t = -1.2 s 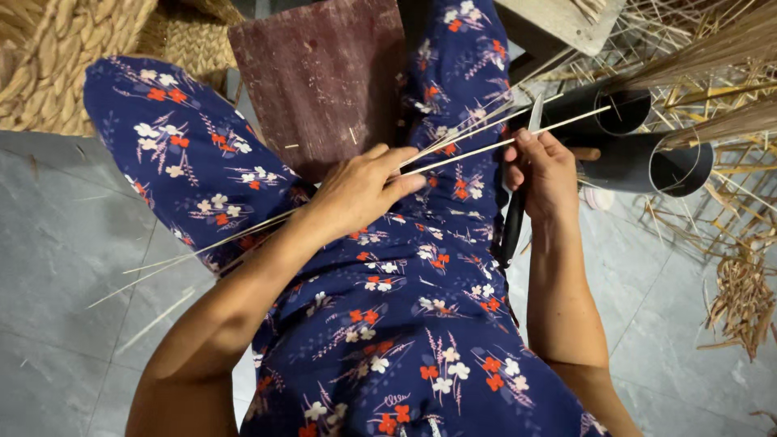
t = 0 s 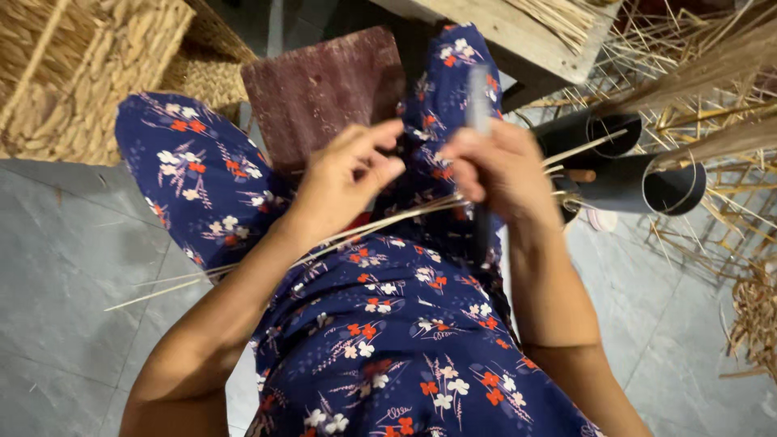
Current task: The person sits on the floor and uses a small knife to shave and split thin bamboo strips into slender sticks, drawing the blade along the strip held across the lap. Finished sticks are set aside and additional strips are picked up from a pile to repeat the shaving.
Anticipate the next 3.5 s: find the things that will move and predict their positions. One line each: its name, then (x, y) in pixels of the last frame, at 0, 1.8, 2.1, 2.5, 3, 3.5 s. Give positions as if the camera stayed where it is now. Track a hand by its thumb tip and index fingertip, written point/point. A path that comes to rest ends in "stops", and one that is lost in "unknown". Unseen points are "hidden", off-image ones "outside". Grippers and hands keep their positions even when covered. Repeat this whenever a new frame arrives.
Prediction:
small black-handled knife: (480, 164) (431, 122) (432, 115) (422, 124) (435, 124) (430, 116)
left hand: (395, 167)/(397, 128) (63, 117)/(50, 99) unknown
right hand: (459, 140)/(454, 153) (421, 73)/(405, 71) (424, 69)/(406, 68) (417, 82)/(395, 83) (433, 82)/(410, 85) (426, 76)/(405, 82)

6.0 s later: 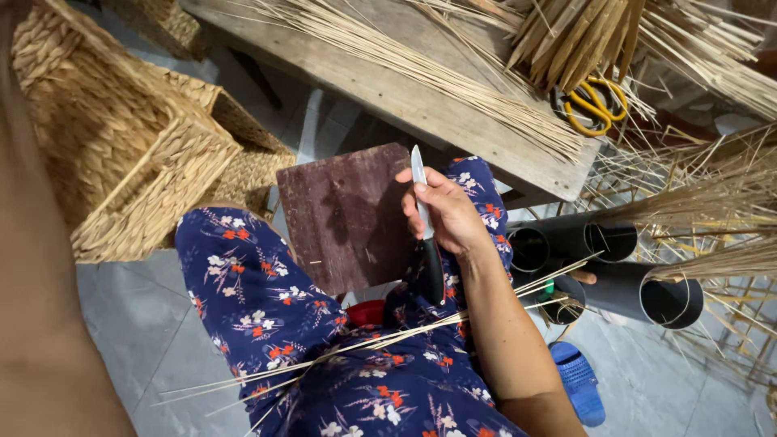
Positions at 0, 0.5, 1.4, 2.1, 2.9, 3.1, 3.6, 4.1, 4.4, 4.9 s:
small black-handled knife: (426, 226) (426, 225) (375, 245) (427, 149) (373, 146) (400, 214) (409, 331) (415, 331) stops
long thin bamboo strip: hidden (251, 112) (271, 212) (224, 202) (233, 203) (252, 207) (399, 251) (451, 236) (468, 236) (459, 223)
long thin bamboo strip: hidden (276, 111) (368, 161) (439, 95) hidden hidden hidden hidden hidden hidden
left hand: (172, 5)/(173, 1) (241, 143)/(242, 134) (263, 237)/(266, 231) (222, 228)/(232, 225) (231, 231)/(239, 224) (247, 233)/(255, 229) (329, 304)/(333, 300) (354, 308)/(341, 273) (380, 282)/(374, 273) (386, 269)/(379, 269)
right hand: (418, 185)/(402, 180) (418, 186)/(400, 174) (338, 214)/(338, 214) (425, 92)/(413, 93) (360, 80)/(346, 85) (400, 141)/(361, 143) (389, 301)/(374, 251) (396, 308)/(379, 271) (398, 311)/(381, 276) (398, 314)/(381, 277)

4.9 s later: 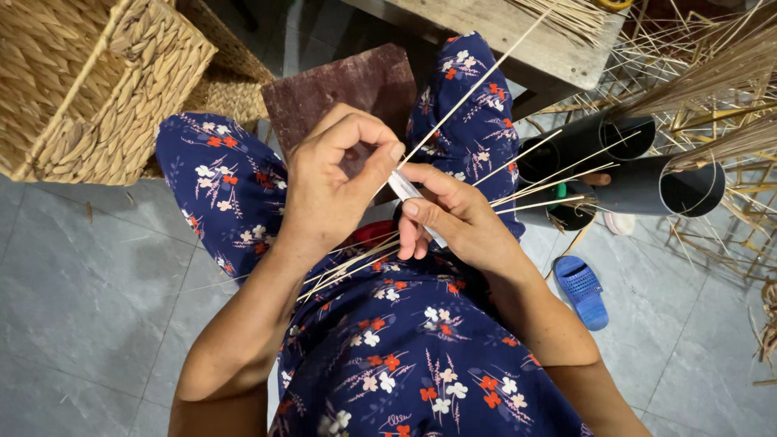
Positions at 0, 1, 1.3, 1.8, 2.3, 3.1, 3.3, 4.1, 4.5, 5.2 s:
small black-handled knife: (431, 228) (483, 212) (448, 230) (498, 198) (491, 203) (527, 218) (440, 228) (588, 195) (524, 215) (446, 231)
long thin bamboo strip: (474, 90) (473, 140) (492, 121) (475, 138) (462, 148) (413, 134) (435, 164) (457, 173) (419, 152) (438, 169)
left hand: (396, 147)/(389, 147) (254, 131)/(254, 127) (344, 180)/(355, 160) (297, 228)/(306, 211) (336, 217)/(349, 207) (328, 210)/(339, 197) (384, 206)/(388, 196) (335, 229)/(343, 216) (360, 201)/(366, 192) (383, 204)/(385, 199)
right hand: (411, 205)/(389, 172) (474, 179)/(454, 128) (432, 198)/(407, 151) (494, 163)/(492, 119) (487, 169)/(480, 127) (514, 191)/(499, 149) (431, 211)/(413, 172) (611, 146)/(617, 120) (517, 191)/(508, 152) (437, 200)/(424, 172)

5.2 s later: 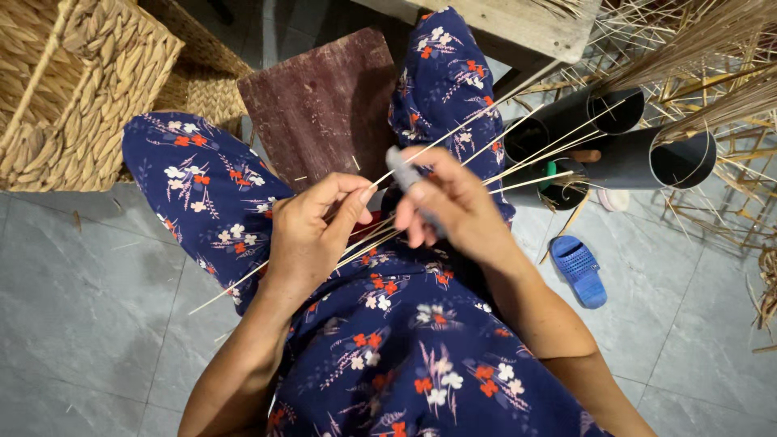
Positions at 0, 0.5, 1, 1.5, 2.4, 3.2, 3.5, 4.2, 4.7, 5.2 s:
small black-handled knife: (431, 216) (564, 169) (463, 204) (512, 174) (433, 221) (467, 201) (434, 217) (477, 192) (457, 196) (473, 193)
long thin bamboo strip: (419, 153) (401, 149) (424, 155) (426, 160) (417, 158) (438, 149) (426, 151) (459, 137) (448, 133) (468, 134)
left hand: (364, 193)/(366, 187) (346, 192)/(350, 187) (364, 195)/(370, 189) (354, 204)/(357, 200) (366, 194)/(369, 190) (362, 197)/(365, 191) (366, 196)/(369, 192) (363, 196)/(367, 191) (358, 201)/(363, 197) (347, 211)/(354, 202)
right hand: (419, 185)/(405, 157) (566, 122)/(578, 67) (444, 172)/(430, 139) (514, 130)/(512, 103) (421, 188)/(405, 161) (446, 171)/(431, 140) (419, 185)/(399, 166) (457, 159)/(442, 128) (441, 167)/(424, 143) (457, 165)/(437, 134)

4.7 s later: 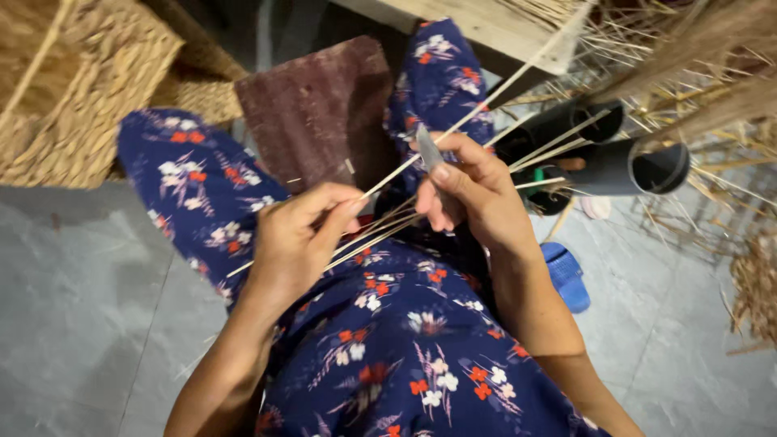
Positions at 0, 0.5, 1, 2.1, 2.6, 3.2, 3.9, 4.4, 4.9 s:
small black-handled knife: (450, 197) (467, 194) (419, 224) (417, 227) (429, 252) (485, 202) (470, 208) (480, 185) (464, 201)
long thin bamboo strip: (443, 136) (462, 136) (461, 109) (499, 126) (562, 117) (610, 94) (614, 94) (557, 100) (550, 85)
left hand: (354, 200)/(360, 197) (343, 210)/(350, 201) (331, 226)/(337, 215) (333, 187)/(340, 173) (452, 17)/(445, 47) (491, 59)/(464, 78) (493, 39)/(475, 68) (406, 82)/(412, 87) (399, 176)/(404, 175)
right hand: (436, 168)/(419, 145) (452, 166)/(433, 136) (399, 194)/(376, 173) (402, 212)/(382, 193) (418, 238)/(394, 230) (468, 188)/(447, 180) (462, 188)/(446, 167) (476, 157)/(465, 132) (457, 169)/(448, 135)

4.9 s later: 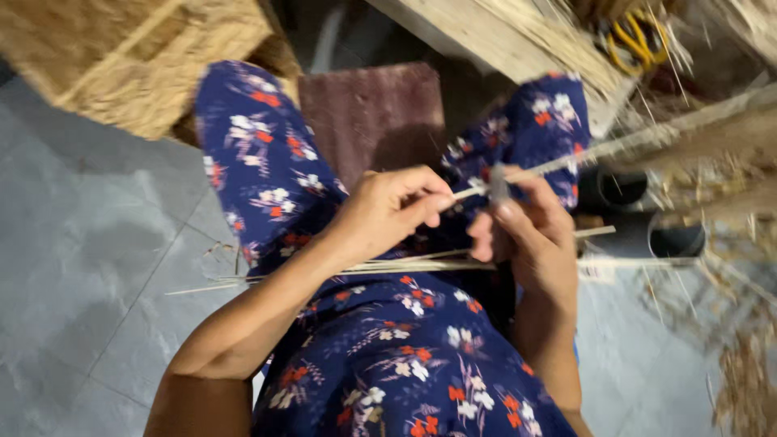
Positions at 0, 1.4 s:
small black-handled knife: (500, 237) (488, 250)
long thin bamboo strip: (607, 148) (585, 165)
left hand: (447, 199)/(450, 199) (402, 236)/(403, 233)
right hand: (501, 205)/(497, 173) (486, 222)/(478, 201)

